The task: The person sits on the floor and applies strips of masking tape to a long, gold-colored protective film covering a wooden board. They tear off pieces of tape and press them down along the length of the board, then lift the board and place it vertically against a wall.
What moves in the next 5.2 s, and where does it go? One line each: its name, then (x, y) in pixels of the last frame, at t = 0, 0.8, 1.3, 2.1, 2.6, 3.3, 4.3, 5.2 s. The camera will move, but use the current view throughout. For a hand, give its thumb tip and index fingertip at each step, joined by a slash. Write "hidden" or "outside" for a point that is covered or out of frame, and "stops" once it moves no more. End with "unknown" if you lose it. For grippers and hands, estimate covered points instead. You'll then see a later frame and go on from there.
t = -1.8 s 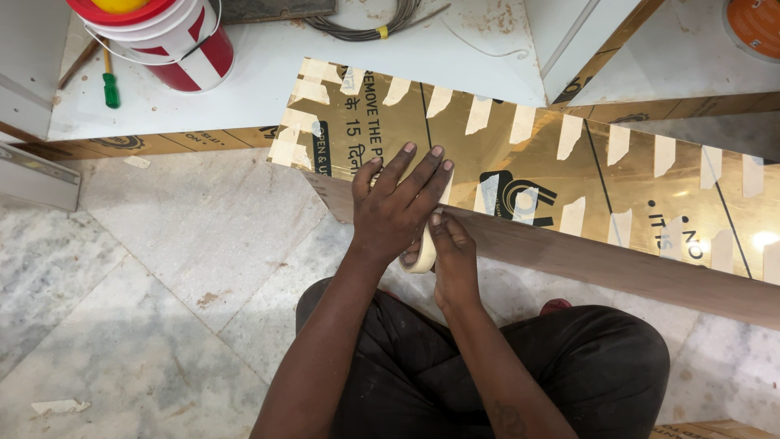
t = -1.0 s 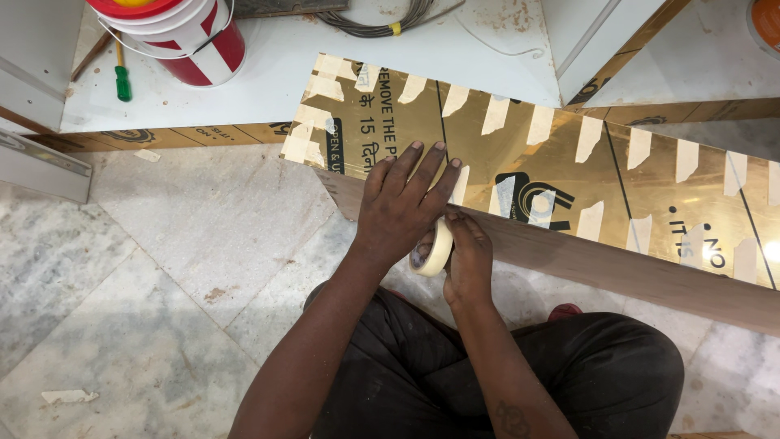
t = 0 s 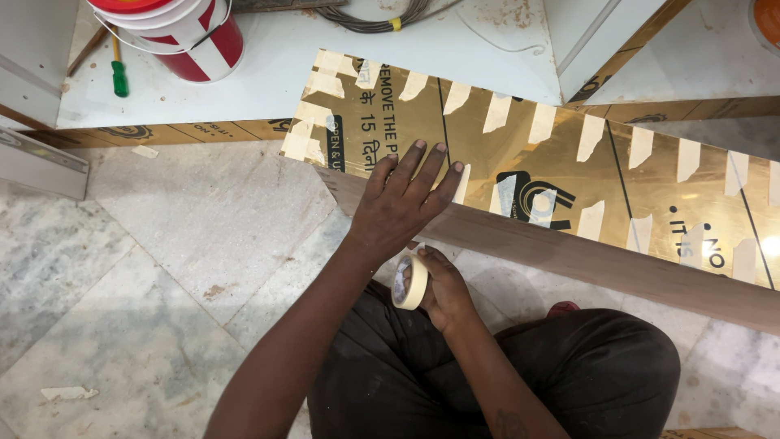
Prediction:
masking tape roll: (409, 282) (405, 272) (393, 255) (402, 242) (401, 241) (402, 239) (409, 238) (404, 244)
left hand: (442, 195)/(456, 163) (409, 249)/(404, 240) (419, 176)/(412, 171) (435, 158)/(425, 154) (438, 168)/(427, 144) (449, 159)/(423, 131) (419, 192)/(435, 150) (418, 187)/(429, 157)
right hand: (420, 252)/(410, 246) (399, 278)/(419, 222) (406, 234)/(397, 221) (417, 215)/(407, 207) (415, 217)/(407, 215) (415, 215)/(405, 221) (422, 205)/(411, 206) (420, 213)/(410, 211)

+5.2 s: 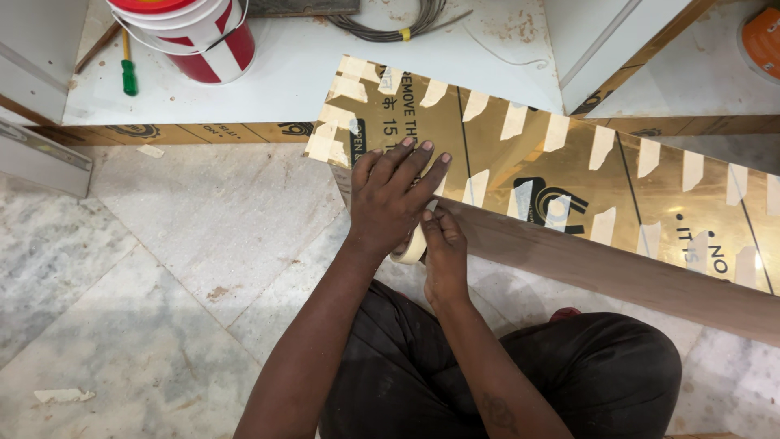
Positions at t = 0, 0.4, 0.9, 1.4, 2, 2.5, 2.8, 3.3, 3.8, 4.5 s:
masking tape roll: (411, 244) (417, 238) (412, 251) (404, 272) (393, 254) (395, 257) (396, 240) stops
left hand: (430, 188)/(443, 158) (428, 191)/(439, 160) (434, 193)/(438, 163) (419, 195)/(442, 163) (401, 240)/(394, 216) (400, 228)/(392, 226) (407, 180)/(402, 176) (423, 149)/(415, 143) (425, 150)/(421, 142) (440, 147)/(416, 99)
right hand: (428, 213)/(418, 211) (435, 209)/(425, 205) (425, 218)/(421, 223) (414, 241)/(409, 237) (387, 261)/(398, 216) (389, 253)/(407, 216) (400, 230)/(417, 195) (402, 216)/(406, 197) (404, 215)/(406, 198) (406, 219)/(396, 213)

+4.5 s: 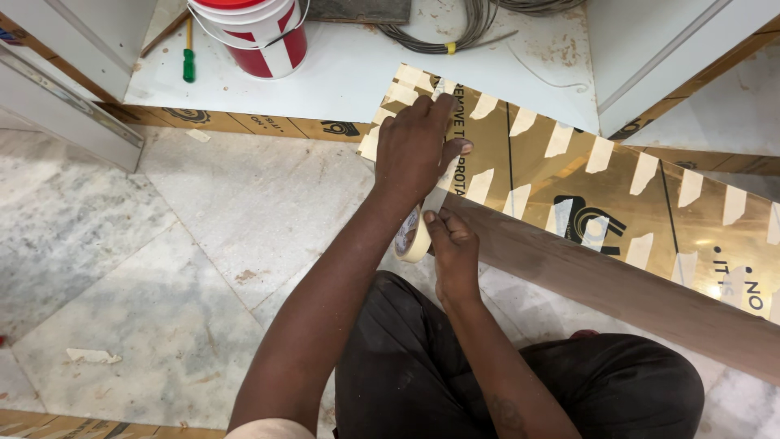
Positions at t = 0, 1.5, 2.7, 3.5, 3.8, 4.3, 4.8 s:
masking tape roll: (412, 235) (407, 242) (417, 241) (399, 257) (402, 267) (383, 267) (391, 243)
left hand: (469, 148)/(452, 102) (433, 184)/(448, 160) (433, 190)/(445, 158) (437, 191)/(445, 155) (422, 194)/(446, 160) (389, 243)/(382, 234) (426, 159)/(414, 153)
right hand: (429, 214)/(420, 208) (429, 214)/(427, 213) (441, 210)/(435, 204) (419, 226)/(410, 225) (419, 245)/(413, 234) (380, 269)/(395, 219) (404, 218)/(414, 191)

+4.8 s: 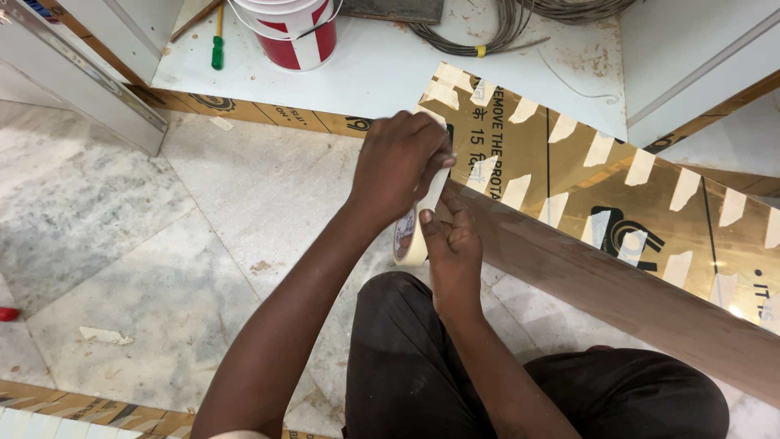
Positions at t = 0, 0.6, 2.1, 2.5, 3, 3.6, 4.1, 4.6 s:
masking tape roll: (409, 238) (414, 231) (419, 227) (416, 228) (416, 226) (413, 224) (412, 221) (421, 219)
left hand: (449, 160)/(438, 154) (461, 151)/(457, 140) (448, 196)/(455, 138) (441, 199)/(455, 145) (437, 199)/(454, 144) (438, 181)/(455, 140) (444, 166)/(451, 142) (445, 177)/(452, 144)
right hand: (424, 214)/(434, 190) (428, 205)/(430, 192) (433, 202)/(426, 202) (431, 202)/(424, 200) (432, 201)/(427, 196) (432, 194)/(429, 191) (434, 196)/(430, 194) (444, 192)/(434, 187)

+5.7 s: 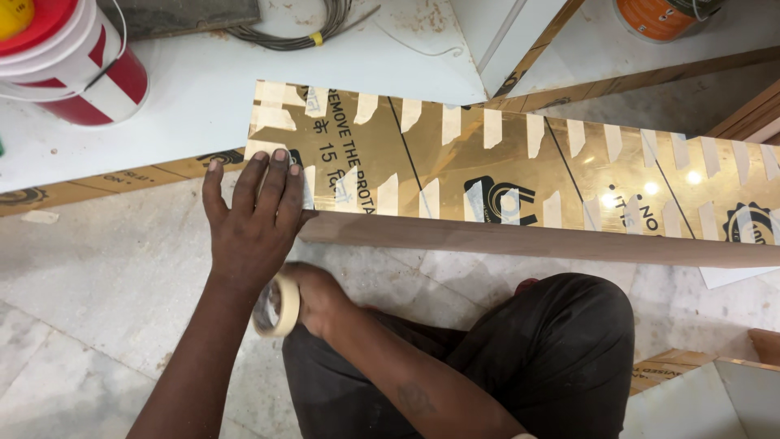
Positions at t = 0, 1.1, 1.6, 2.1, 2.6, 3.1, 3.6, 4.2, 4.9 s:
masking tape roll: (275, 306) (705, 80) (687, 87) (692, 92) (688, 88) (682, 101) (674, 99) (677, 98) (655, 95)
left hand: (314, 209)/(293, 171) (491, 116)/(472, 55) (576, 142)/(545, 83) (636, 164)/(633, 90) (615, 130)/(620, 79) (520, 106)/(493, 49) (397, 100)/(358, 50) (533, 118)/(513, 66) (403, 91)/(359, 49)
right hand: (283, 264)/(277, 267) (636, 110)/(653, 85) (618, 118)/(635, 95) (625, 120)/(637, 100) (619, 120)/(638, 95) (634, 132)/(637, 117) (618, 129)/(627, 115) stops

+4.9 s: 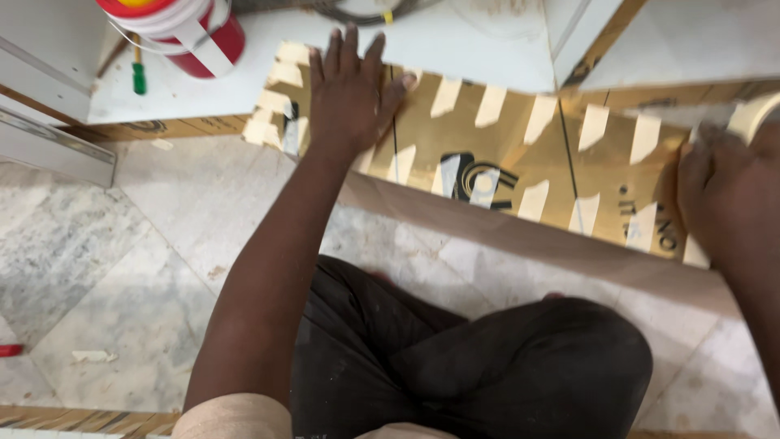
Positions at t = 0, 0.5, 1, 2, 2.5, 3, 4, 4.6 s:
masking tape roll: (758, 119) hidden hidden (771, 119) (767, 98) (726, 103) (477, 30) (468, 44)
long wooden board with gold film: (530, 165) (530, 165) (530, 165) (493, 177) (513, 157) (454, 162) (396, 85) (432, 51)
right hand: (700, 157)/(711, 141) (664, 159)/(676, 144) (662, 153)/(671, 143) (670, 149)/(690, 123) (664, 143)/(686, 121) (668, 145)/(678, 134) (436, 78)/(458, 78) (457, 82)/(450, 54)

